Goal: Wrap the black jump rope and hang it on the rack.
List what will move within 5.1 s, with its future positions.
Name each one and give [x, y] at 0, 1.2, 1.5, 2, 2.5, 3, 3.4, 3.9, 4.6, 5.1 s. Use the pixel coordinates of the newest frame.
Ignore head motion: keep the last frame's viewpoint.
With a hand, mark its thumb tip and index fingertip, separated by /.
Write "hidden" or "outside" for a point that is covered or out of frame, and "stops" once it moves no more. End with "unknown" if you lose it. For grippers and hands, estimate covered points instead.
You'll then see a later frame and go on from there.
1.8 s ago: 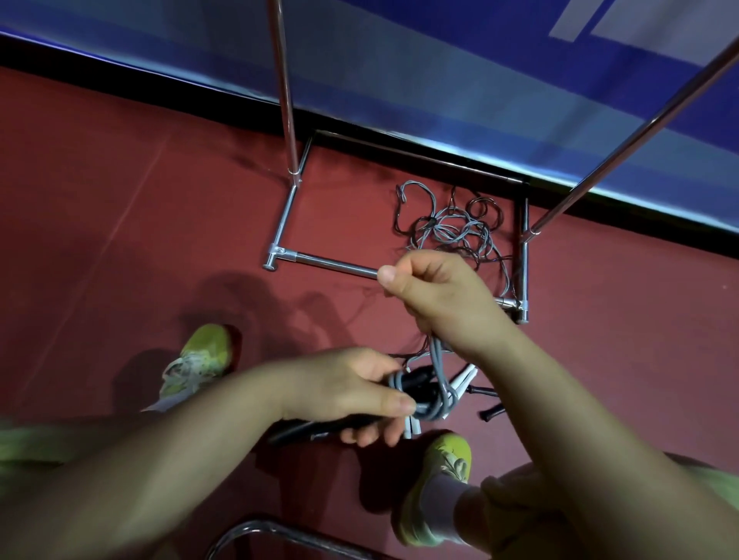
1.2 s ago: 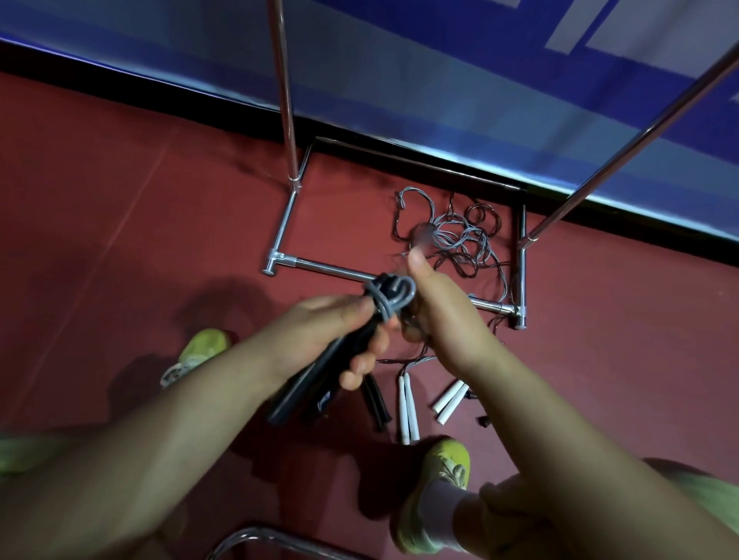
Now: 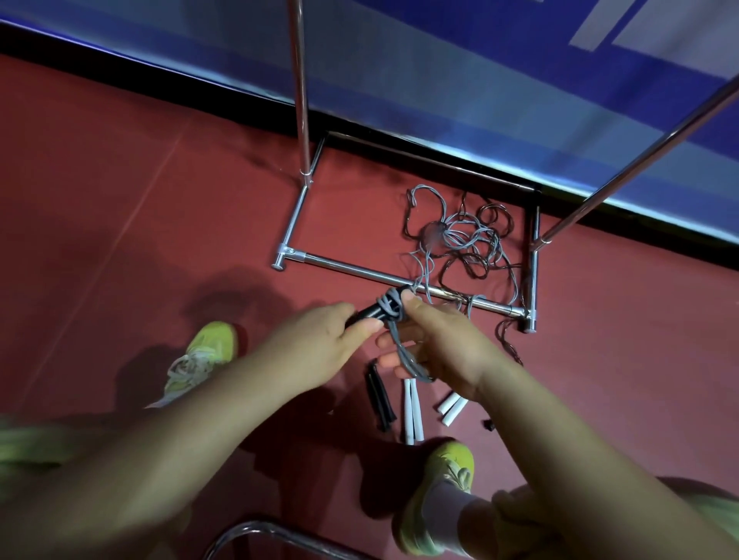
jump rope with black handles and gray cord: [375, 313] [386, 319] [390, 308] [383, 315] [376, 316] [376, 312] [378, 316] [383, 318] [386, 303] [383, 313]
left hand: [379, 313]/[348, 334] [380, 294]/[373, 365] [370, 300]/[353, 354] [373, 318]/[340, 315] [368, 297]/[374, 370] [354, 306]/[352, 349] [367, 320]/[352, 318] [364, 307]/[395, 353] [373, 304]/[352, 334] [390, 345]/[360, 321]
right hand: [397, 292]/[376, 323] [413, 287]/[390, 309] [412, 290]/[413, 300] [408, 285]/[406, 301] [403, 304]/[403, 269] [394, 312]/[402, 320] [400, 284]/[391, 312] [413, 295]/[405, 288] [397, 296]/[393, 339] [390, 290]/[400, 329]

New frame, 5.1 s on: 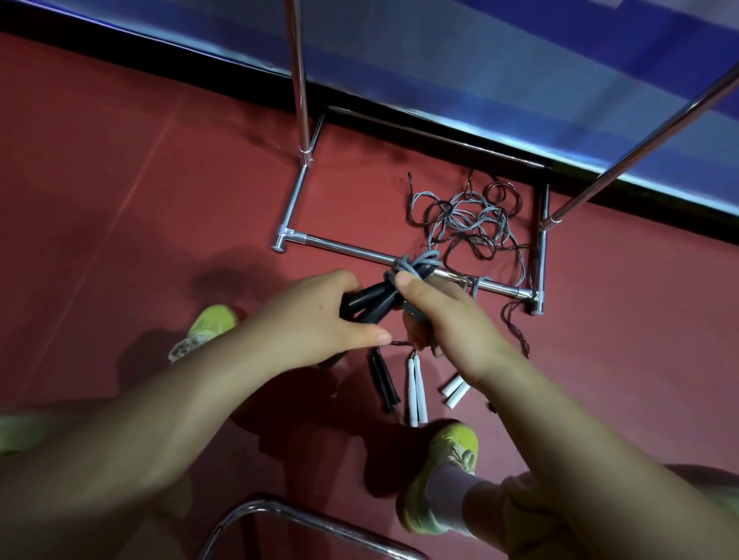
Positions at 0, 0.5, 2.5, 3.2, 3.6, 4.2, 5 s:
jump rope with black handles and gray cord: [387, 294] [389, 299] [381, 305] [391, 291] [407, 301] [387, 305] [383, 297]
left hand: [394, 328]/[362, 303] [375, 258]/[401, 361] [375, 280]/[370, 348] [374, 290]/[357, 316] [404, 315]/[384, 335] [384, 286]/[383, 353] [385, 321]/[357, 314]
right hand: [394, 270]/[405, 311] [413, 274]/[391, 299] [408, 275]/[403, 318] [401, 269]/[392, 333] [401, 278]/[417, 308] [403, 271]/[411, 320] [408, 265]/[394, 322]

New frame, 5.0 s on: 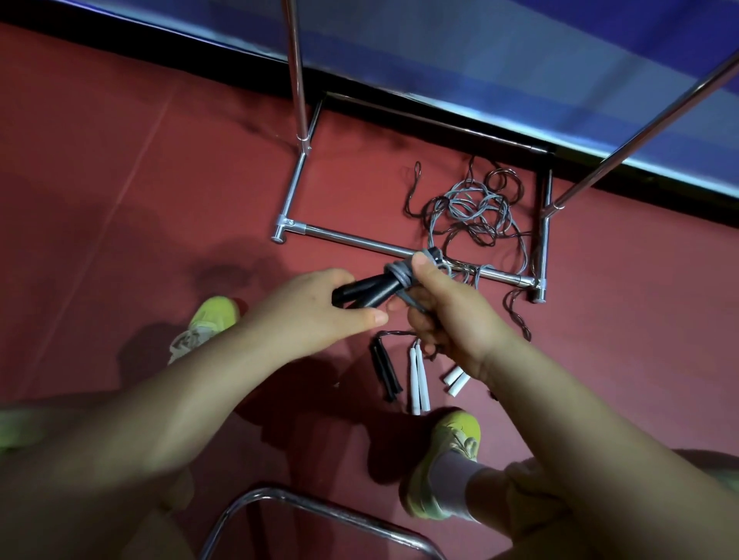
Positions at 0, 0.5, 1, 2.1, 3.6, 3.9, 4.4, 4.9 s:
jump rope with black handles and gray cord: [385, 285] [397, 285] [382, 295] [407, 279] [394, 280] [397, 279] [391, 278] [406, 286]
left hand: [386, 310]/[358, 303] [375, 265]/[405, 351] [367, 277]/[373, 334] [373, 267]/[417, 355] [365, 264]/[408, 356] [372, 266]/[386, 335] [370, 271]/[377, 330] [399, 323]/[369, 313]
right hand: [410, 251]/[396, 310] [428, 272]/[398, 284] [412, 273]/[411, 334] [422, 273]/[399, 285] [412, 262]/[405, 309] [413, 263]/[410, 317] [407, 271]/[427, 324] [402, 267]/[426, 305]

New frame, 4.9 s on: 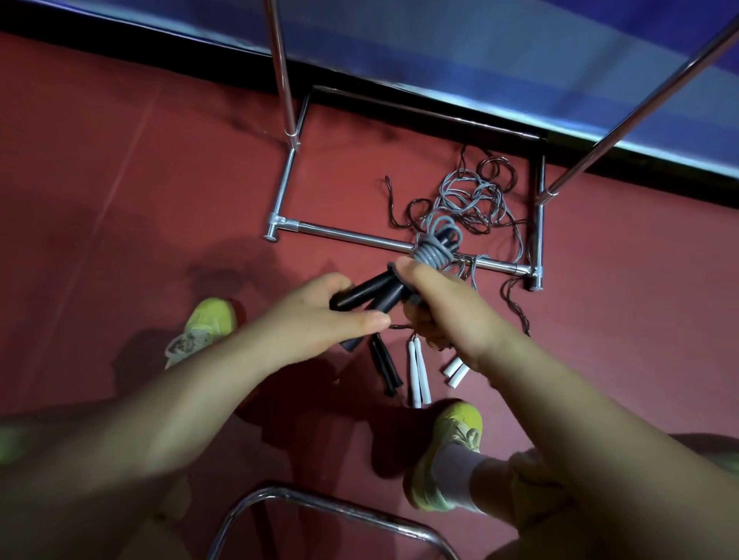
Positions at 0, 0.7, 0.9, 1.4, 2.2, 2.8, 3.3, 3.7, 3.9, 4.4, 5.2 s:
jump rope with black handles and gray cord: [400, 281] [393, 286] [384, 290] [385, 277] [414, 275] [391, 281] [387, 267] [390, 278] [389, 273] [387, 263] [388, 274]
left hand: [394, 318]/[363, 309] [362, 273]/[384, 353] [365, 283]/[379, 355] [363, 278]/[367, 327] [372, 283]/[423, 363] [369, 278]/[385, 341] [366, 277]/[370, 312] [372, 303]/[353, 293] [372, 308]/[349, 280] [344, 252]/[387, 332] [359, 274]/[361, 311]
right hand: [394, 262]/[420, 299] [392, 265]/[397, 313] [392, 274]/[397, 334] [394, 269]/[397, 326] [422, 272]/[413, 297] [399, 262]/[407, 315] [402, 256]/[394, 316] [382, 274]/[378, 310] [383, 281]/[388, 311] [393, 282]/[391, 297] [378, 289]/[402, 326]

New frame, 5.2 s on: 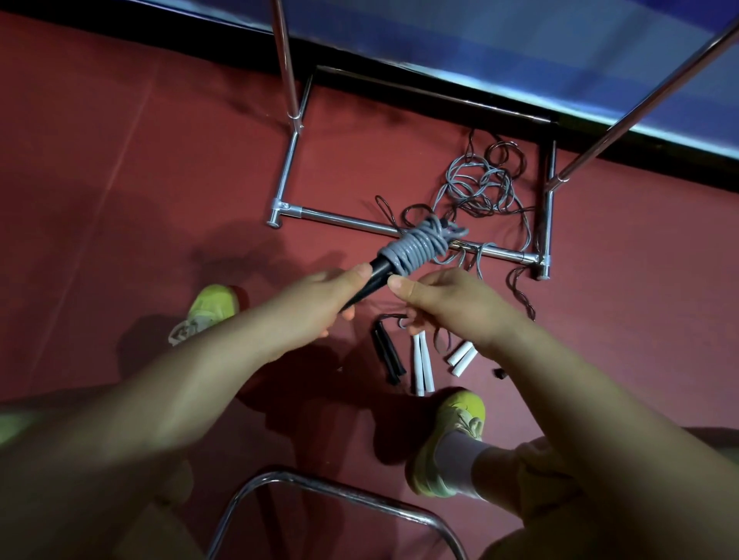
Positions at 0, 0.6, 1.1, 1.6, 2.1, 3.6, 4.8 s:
left hand: [364, 260]/[366, 298] [391, 280]/[372, 289] [364, 258]/[380, 339] [356, 247]/[370, 309] [372, 273]/[340, 296] unknown
right hand: [383, 276]/[408, 314] [390, 270]/[400, 293] [386, 273]/[403, 314] [386, 273]/[420, 318] [382, 267]/[373, 299] unknown

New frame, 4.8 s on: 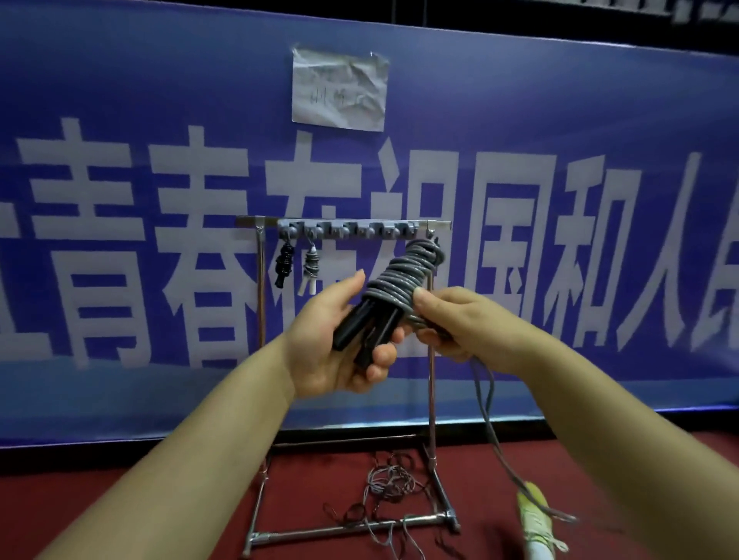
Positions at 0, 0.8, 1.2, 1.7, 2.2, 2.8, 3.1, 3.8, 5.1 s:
jump rope with black handles and gray cord: [390, 294] [416, 279] [422, 301] [402, 311] [406, 318] [417, 336] [416, 334] [407, 327] [397, 357]
left hand: [369, 272]/[410, 335] [419, 310]/[399, 290] [404, 280]/[453, 361] [380, 294]/[419, 360] [393, 310]/[397, 365] [415, 343]/[407, 370] [417, 321]/[481, 399] [400, 308]/[418, 366] [377, 325]/[418, 415]
right hand: [405, 285]/[405, 334] [419, 277]/[422, 294] [435, 287]/[415, 300] [415, 289]/[426, 353] [416, 314]/[411, 370] [421, 337]/[426, 362] [430, 323]/[410, 344] [414, 310]/[429, 361] [405, 339]/[425, 376]

